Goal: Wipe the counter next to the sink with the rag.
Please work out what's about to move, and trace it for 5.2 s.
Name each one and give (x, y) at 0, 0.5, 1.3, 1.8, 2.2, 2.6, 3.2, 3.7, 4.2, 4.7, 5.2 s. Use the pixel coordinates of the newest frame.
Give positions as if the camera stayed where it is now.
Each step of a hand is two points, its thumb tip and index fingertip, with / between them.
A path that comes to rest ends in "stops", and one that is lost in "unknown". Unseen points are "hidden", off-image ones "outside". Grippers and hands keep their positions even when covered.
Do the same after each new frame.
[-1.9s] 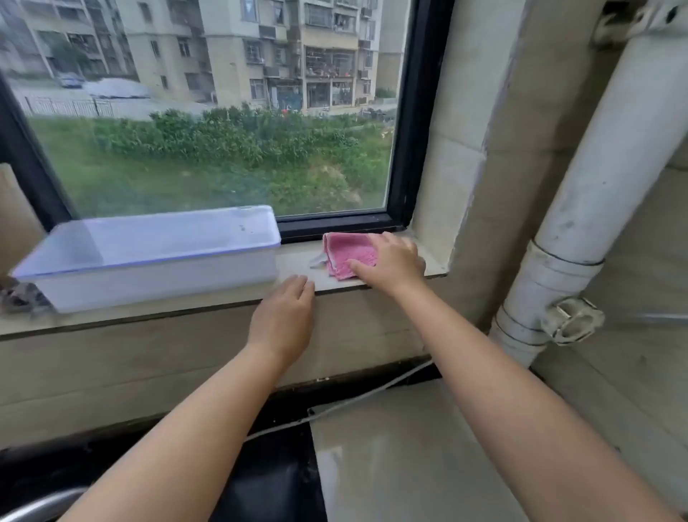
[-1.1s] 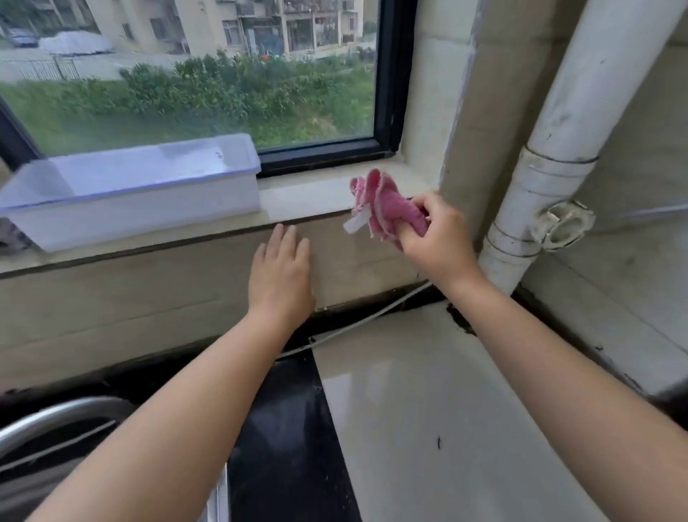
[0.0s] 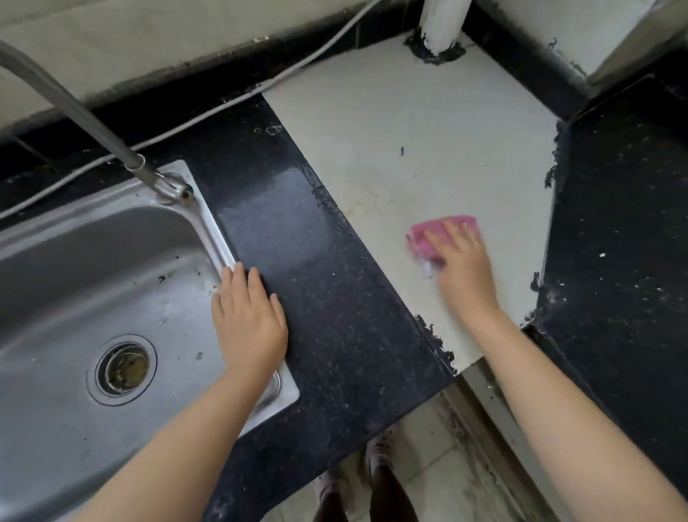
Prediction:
pink rag with white tag: (440, 238) (384, 317) (457, 264) (465, 300) (592, 212) (569, 255) (625, 244) (327, 351) (422, 223) (337, 221) (298, 239)
left hand: (267, 295)/(249, 275) (274, 293)/(266, 283) (303, 289)/(289, 276) (409, 279)/(398, 261) (418, 277)/(402, 264) (417, 280)/(404, 263) (418, 282)/(405, 264) (273, 288)/(264, 268) (250, 291)/(241, 271) (238, 270)/(227, 260) (237, 253)/(216, 241)
right hand: (437, 255)/(432, 231) (378, 338)/(379, 329) (463, 284)/(449, 254) (472, 318)/(457, 297) (593, 220)/(588, 208) (582, 271)/(573, 252) (629, 259)/(623, 235) (341, 348)/(321, 345) (421, 233)/(418, 214) (347, 245)/(328, 218) (308, 255)/(284, 237)

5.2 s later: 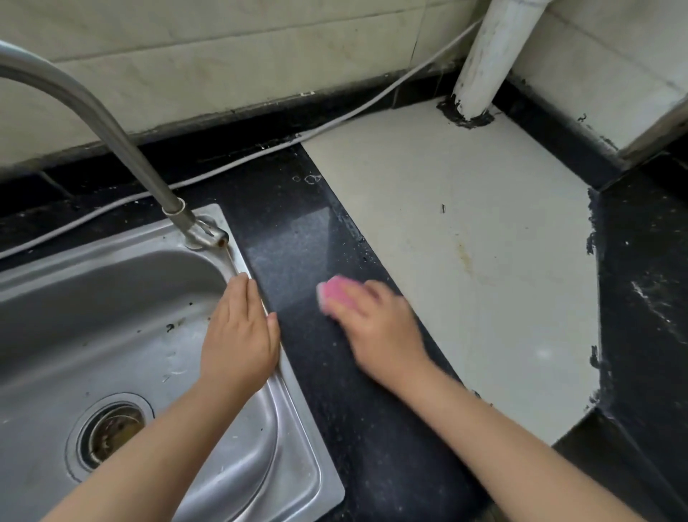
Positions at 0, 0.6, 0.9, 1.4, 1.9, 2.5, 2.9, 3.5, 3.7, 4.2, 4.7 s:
pink rag with white tag: (339, 296) (306, 279) (421, 226) (411, 223) (381, 202) (344, 181) (340, 178) (267, 267) (299, 267) (392, 264) (363, 290)
left hand: (273, 310)/(245, 292) (275, 309)/(250, 275) (271, 309)/(247, 280) (267, 321)/(250, 308) (256, 296)/(252, 297) (256, 276)/(244, 268) (259, 276)/(252, 266) (237, 290)/(238, 295) (234, 297)/(238, 294) (259, 299)/(259, 304) (269, 305)/(259, 289)
right hand: (349, 314)/(324, 293) (321, 298)/(301, 282) (431, 241)/(422, 213) (417, 239)/(407, 216) (391, 216)/(379, 201) (353, 188)/(337, 174) (351, 194)/(336, 187) (286, 277)/(251, 281) (316, 266)/(303, 286) (416, 259)/(391, 283) (377, 318)/(354, 291)

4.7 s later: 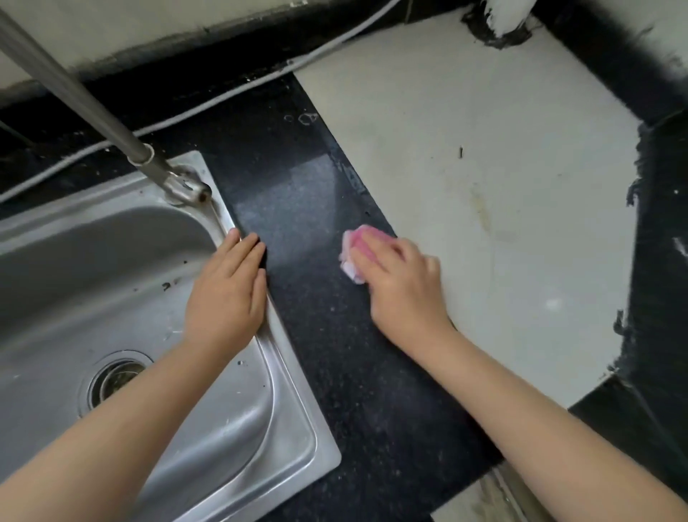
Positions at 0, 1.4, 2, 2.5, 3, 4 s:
pink rag with white tag: (365, 250) (270, 120) (276, 88) (386, 59) (413, 109) (427, 47)
left hand: (261, 267)/(251, 249) (273, 179)/(256, 153) (271, 164)/(257, 179) (294, 112)/(275, 98) (300, 119)/(283, 118) (296, 121)/(282, 114)
right hand: (379, 280)/(355, 250) (289, 125)/(264, 118) (286, 101)/(260, 82) (394, 73)/(372, 53) (432, 99)/(397, 107) (432, 48)/(411, 41)

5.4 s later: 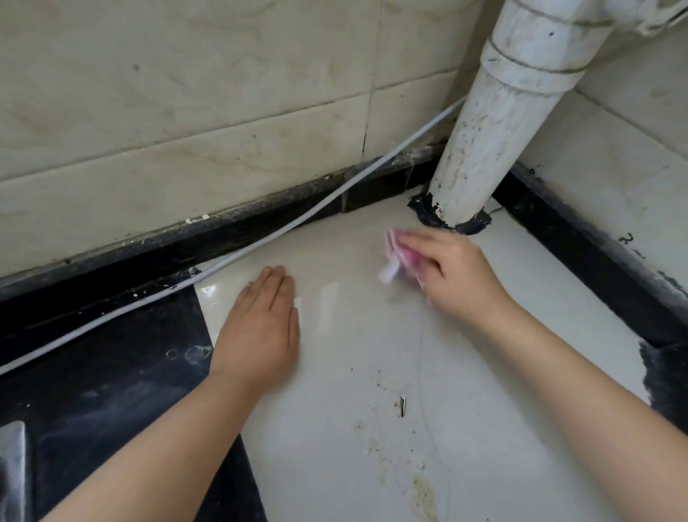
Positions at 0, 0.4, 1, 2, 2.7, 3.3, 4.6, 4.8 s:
pink rag with white tag: (406, 254) (349, 285) (347, 345) (462, 263) (434, 311) (475, 357) (603, 332) (600, 368)
left hand: (289, 306)/(278, 285) (286, 302)/(281, 286) (285, 301)/(278, 283) (291, 302)/(276, 283) (293, 289)/(286, 265) (386, 277)/(371, 259) (388, 276)/(375, 255) (393, 271)/(396, 238)
right hand: (409, 245)/(390, 240) (357, 296)/(337, 300) (367, 328)/(320, 332) (467, 277)/(447, 262) (445, 314)/(413, 305) (494, 360)/(453, 339) (618, 337)/(585, 313) (605, 403)/(574, 363)

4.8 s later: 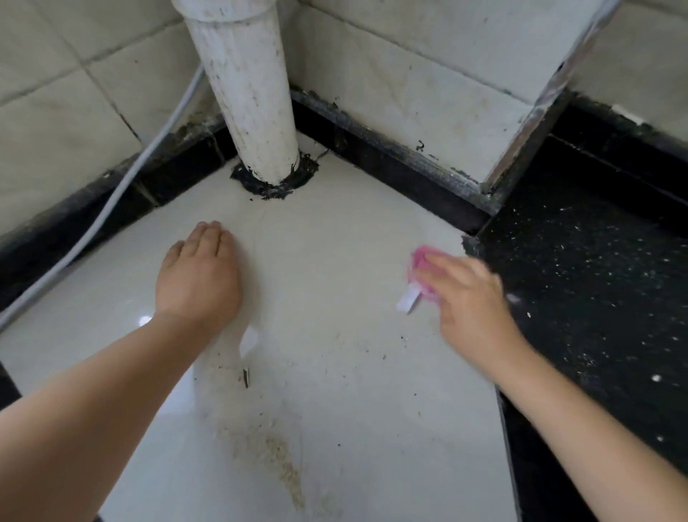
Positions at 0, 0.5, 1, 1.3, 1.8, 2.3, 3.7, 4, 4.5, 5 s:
pink rag with white tag: (429, 272) (460, 261) (474, 303) (398, 354) (340, 390) (296, 375) (240, 465) (133, 380) (255, 507) outside
left hand: (219, 250)/(218, 216) (300, 272)/(293, 236) (298, 273)/(294, 244) (261, 292)/(264, 265) (135, 374)/(133, 341) (128, 406)/(127, 375) (25, 508)/(14, 460) (17, 509)/(12, 457) (17, 498)/(6, 449) (24, 500)/(13, 458)
right hand: (440, 301)/(408, 276) (480, 283)/(449, 264) (486, 325)/(455, 305) (421, 367)/(382, 341) (362, 405)/(330, 369) (314, 385)/(290, 367) (252, 460)/(231, 444) (140, 385)/(124, 366) (281, 478)/(237, 497) (343, 513)/outside

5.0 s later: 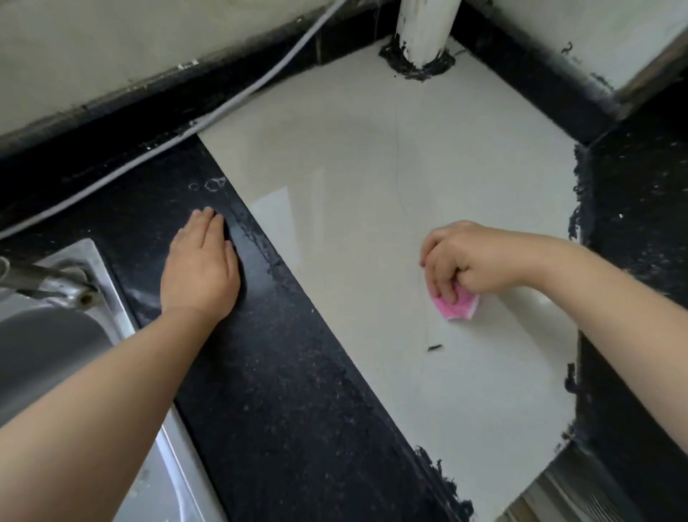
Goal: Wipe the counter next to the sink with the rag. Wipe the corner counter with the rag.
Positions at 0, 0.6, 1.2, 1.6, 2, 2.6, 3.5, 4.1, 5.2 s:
pink rag with white tag: (456, 299) (406, 366) (400, 402) (560, 305) (538, 359) (589, 306) (588, 282) (387, 255) (640, 271)
left hand: (222, 241)/(212, 216) (293, 328)/(280, 300) (296, 339)/(283, 297) (295, 339)/(283, 302) (317, 349)/(302, 313) (459, 340)/(407, 284) (445, 337)/(399, 305) (340, 289)/(328, 274) (401, 253)/(379, 234)
right hand: (464, 282)/(444, 306) (414, 394)/(389, 359) (416, 425)/(381, 385) (567, 320)/(544, 292) (544, 393)/(512, 350) (610, 339)/(570, 312) (608, 306)/(578, 276) (391, 283)/(373, 258) (638, 287)/(617, 262)

